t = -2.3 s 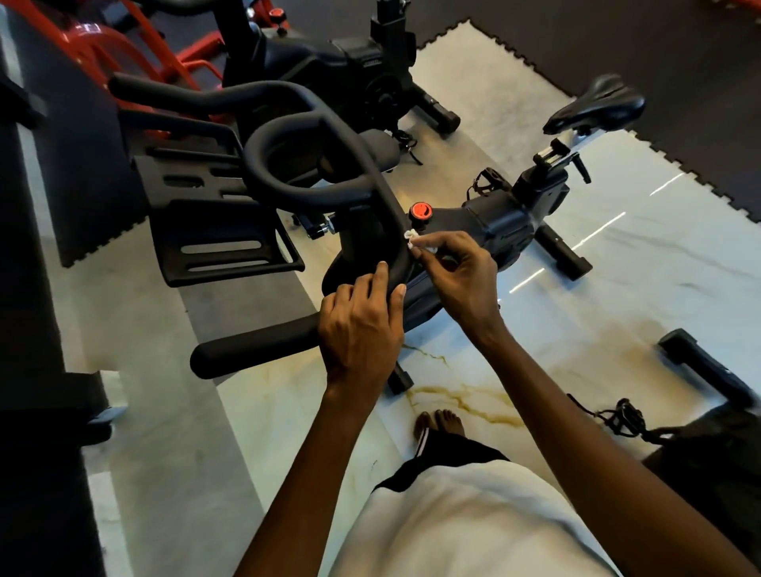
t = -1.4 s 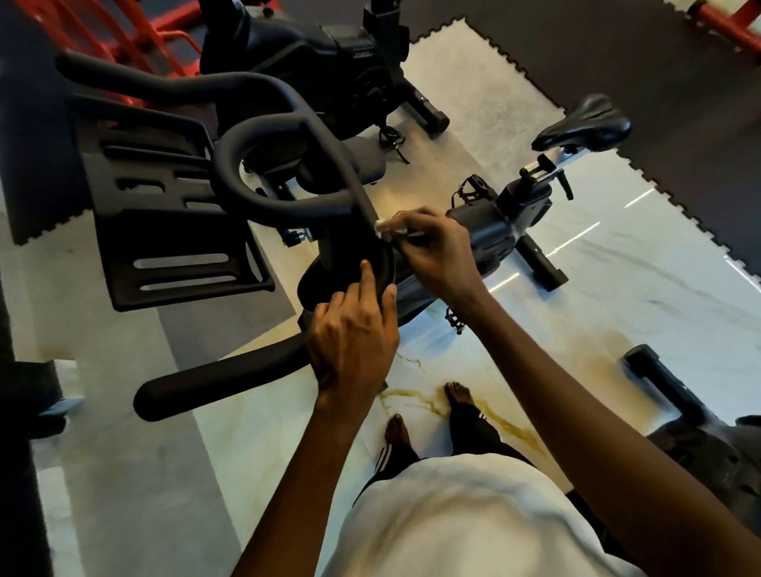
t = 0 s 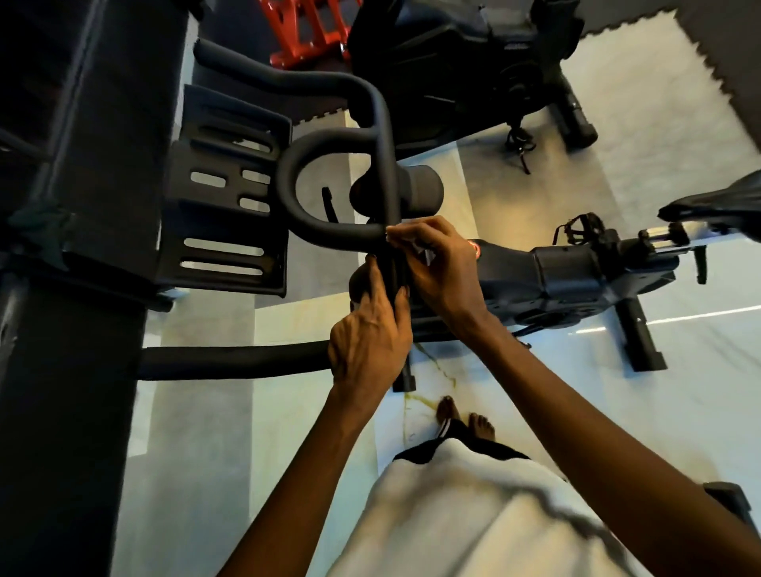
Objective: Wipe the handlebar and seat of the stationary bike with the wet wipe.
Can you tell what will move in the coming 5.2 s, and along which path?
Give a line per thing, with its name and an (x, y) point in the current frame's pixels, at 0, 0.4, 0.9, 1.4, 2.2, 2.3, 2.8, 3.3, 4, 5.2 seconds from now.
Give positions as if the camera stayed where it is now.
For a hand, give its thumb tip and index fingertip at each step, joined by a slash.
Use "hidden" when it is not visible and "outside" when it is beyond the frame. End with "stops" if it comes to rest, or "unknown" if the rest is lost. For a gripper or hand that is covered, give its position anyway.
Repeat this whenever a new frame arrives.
small white wet wipe: (391, 236) (382, 225) (370, 229) (358, 232) (369, 243) (361, 234) (338, 227) (296, 208) (277, 182) (363, 227)
left hand: (400, 288)/(366, 255) (402, 286)/(368, 258) (402, 284)/(378, 282) (396, 288)/(370, 282) (390, 274)/(364, 280) (389, 271)/(362, 273) (387, 261)/(345, 258) (372, 240)/(312, 237) (364, 235)/(300, 233) (342, 258)/(305, 245)
right hand: (401, 253)/(397, 233) (398, 246)/(388, 222) (385, 235)/(367, 224) (365, 226)/(347, 228) (369, 241)/(355, 252) (362, 236)/(348, 243) (339, 225)/(327, 228) (303, 208)/(290, 208) (286, 188)/(271, 185) (370, 226)/(357, 236)

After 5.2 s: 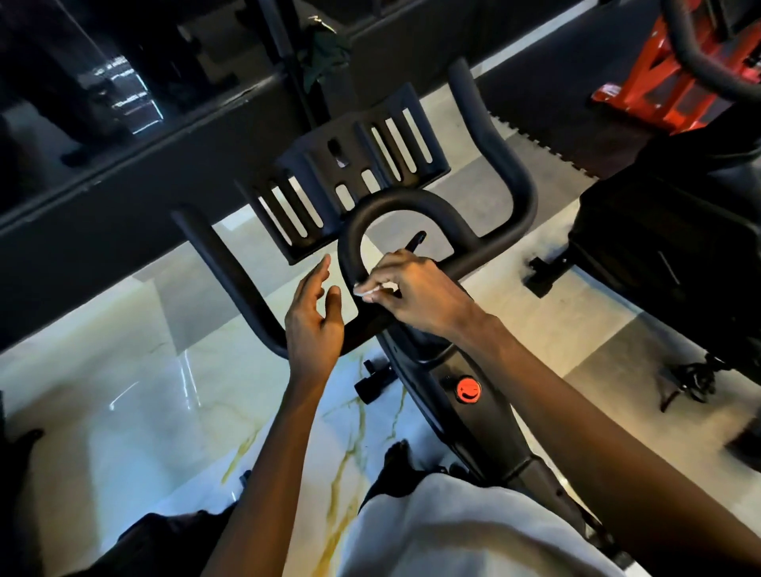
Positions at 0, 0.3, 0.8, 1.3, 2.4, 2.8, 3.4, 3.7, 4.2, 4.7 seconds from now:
small white wet wipe: (367, 292) (409, 284) (425, 283) (463, 229) (456, 215) (526, 205) (540, 192) (528, 187) (517, 173) (497, 152)
left hand: (333, 291)/(326, 256) (379, 299)/(375, 271) (383, 299)/(382, 278) (435, 286)/(424, 258) (460, 269)/(435, 246) (482, 259)/(469, 222) (496, 251)/(480, 225) (521, 237)/(504, 208) (526, 233)/(507, 207) (467, 197)/(446, 183)
right hand: (370, 297)/(358, 291) (418, 295)/(406, 286) (432, 298)/(421, 280) (471, 230)/(460, 218) (468, 222)/(454, 212) (529, 213)/(521, 201) (542, 198)/(542, 185) (545, 192)/(532, 181) (532, 167)/(516, 160) (511, 152)/(500, 145)

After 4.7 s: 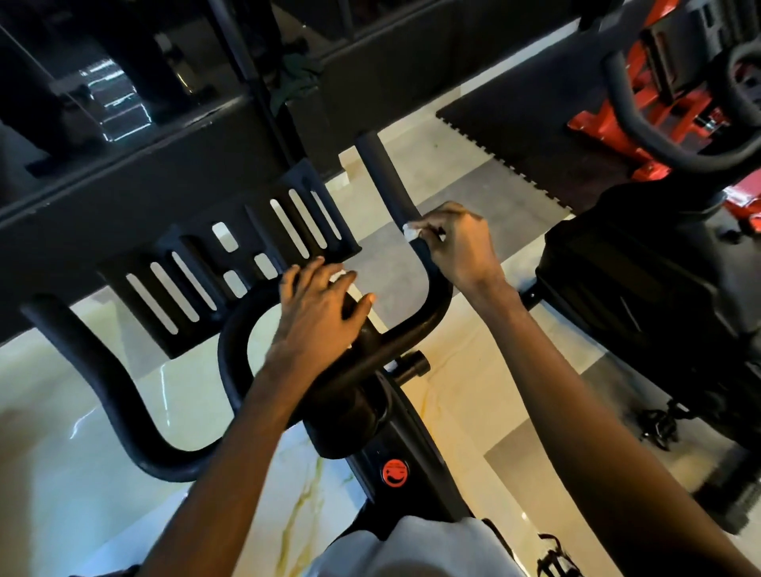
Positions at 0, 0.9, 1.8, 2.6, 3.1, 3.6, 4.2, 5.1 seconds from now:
small white wet wipe: (411, 232) (387, 192) (373, 155) (386, 199) (412, 272) (411, 318) (345, 374) (330, 435)
left hand: (368, 290)/(354, 266) (355, 246)/(345, 193) (345, 244)/(341, 209) (319, 255)/(312, 222) (281, 329)/(267, 280) (275, 344)/(256, 295) (266, 425)/(257, 365) (255, 450)/(242, 380)
right hand: (426, 234)/(414, 225) (402, 196)/(395, 183) (382, 157)/(375, 143) (393, 205)/(383, 193) (415, 278)/(406, 269) (420, 324)/(404, 312) (357, 380)/(343, 369) (337, 455)/(318, 436)

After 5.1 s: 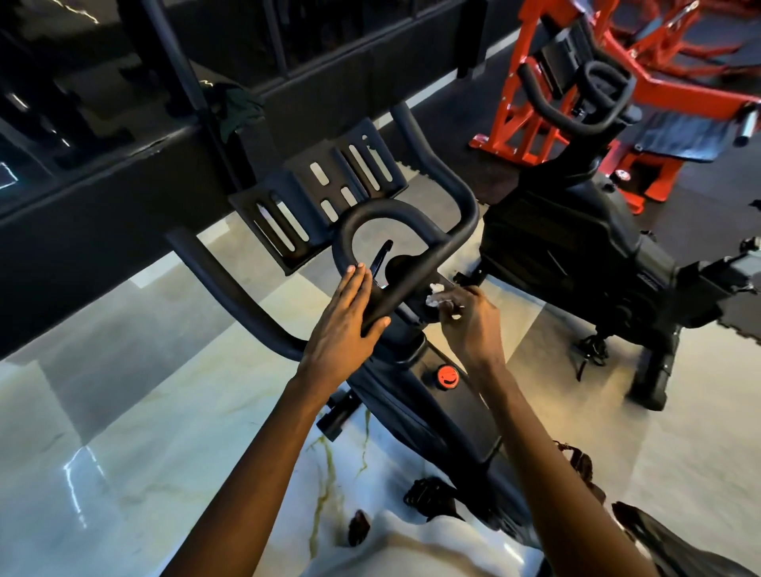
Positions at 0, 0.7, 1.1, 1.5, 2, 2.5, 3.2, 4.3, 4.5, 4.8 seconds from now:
small white wet wipe: (436, 296) (393, 256) (396, 248) (389, 257) (317, 228) (296, 258) (299, 253) (297, 269) (284, 257) (253, 225)
left hand: (386, 316)/(364, 268) (388, 316)/(346, 259) (388, 316)/(346, 259) (387, 316)/(347, 258) (270, 251)/(256, 223) (239, 205)/(227, 186) (241, 201)/(238, 187) (228, 197)/(235, 181) stops
right hand: (443, 311)/(428, 299) (402, 256)/(390, 258) (409, 251)/(394, 250) (399, 259)/(388, 259) (322, 230)/(318, 222) (309, 261)/(292, 256) (313, 254)/(302, 249) (293, 277)/(296, 275) (288, 265)/(290, 265) (258, 238)/(256, 230)

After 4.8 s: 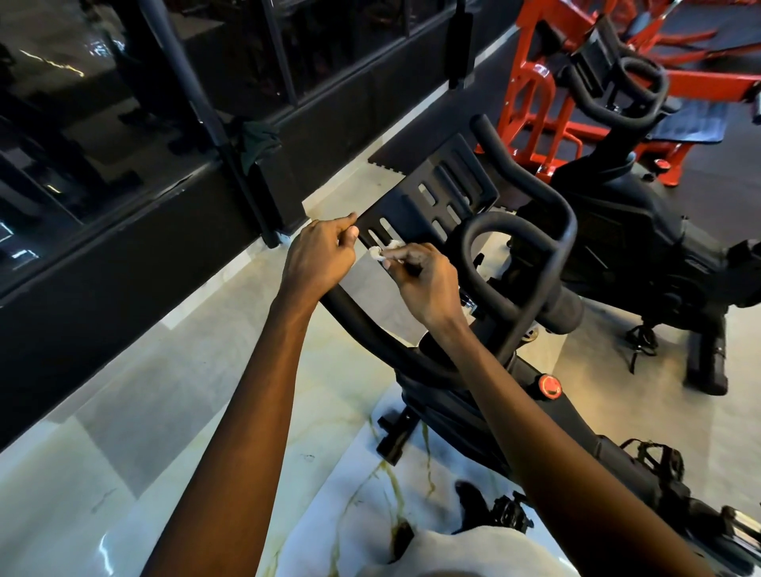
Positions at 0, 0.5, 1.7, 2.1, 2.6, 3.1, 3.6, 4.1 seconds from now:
small white wet wipe: (382, 253) (365, 257) (369, 221) (398, 264) (381, 223) (414, 247) (425, 198) (418, 182)
left hand: (350, 226)/(351, 210) (336, 213)/(344, 211) (354, 218)/(351, 215) (355, 218)/(352, 214) (355, 219)/(357, 215) (366, 216)/(365, 201) (399, 195)/(392, 180) (403, 190)/(400, 173)
right hand: (388, 266)/(385, 258) (377, 267)/(368, 251) (375, 226)/(365, 220) (406, 264)/(397, 265) (406, 238)/(380, 227) (422, 249)/(413, 247) (435, 215)/(426, 207) (428, 179)/(415, 176)

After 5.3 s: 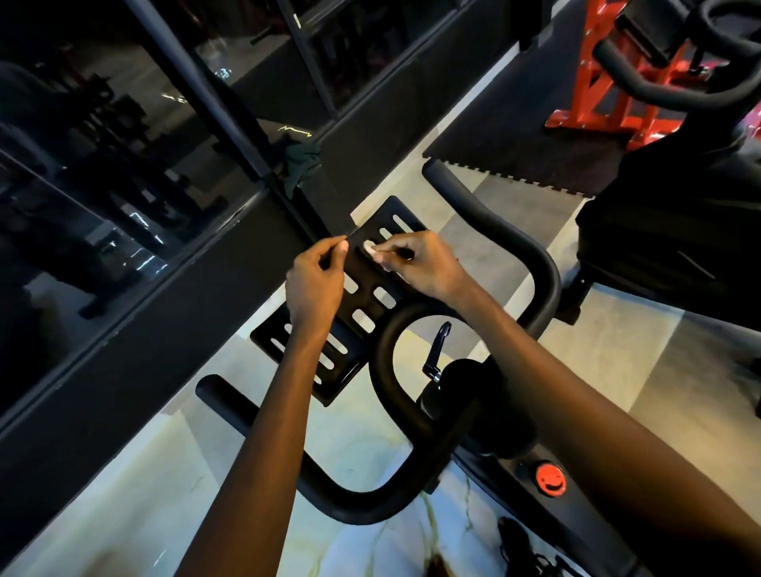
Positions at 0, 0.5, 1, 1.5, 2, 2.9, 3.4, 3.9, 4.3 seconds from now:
small white wet wipe: (372, 249) (364, 247) (406, 267) (369, 230) (408, 267) (401, 224) (438, 275) (473, 302) (487, 343)
left hand: (341, 243)/(343, 236) (348, 248)/(344, 235) (348, 248)/(344, 236) (345, 248)/(343, 234) (349, 244)/(342, 231) (348, 247)/(339, 227) (377, 282)/(363, 240) (380, 290)/(373, 252) (404, 316)/(407, 289)
right hand: (376, 262)/(370, 254) (376, 254)/(366, 247) (405, 273)/(399, 271) (389, 247)/(379, 243) (419, 277)/(422, 282) (428, 232)/(409, 225) (445, 282)/(438, 282) (481, 313)/(476, 298) (499, 354)/(486, 340)

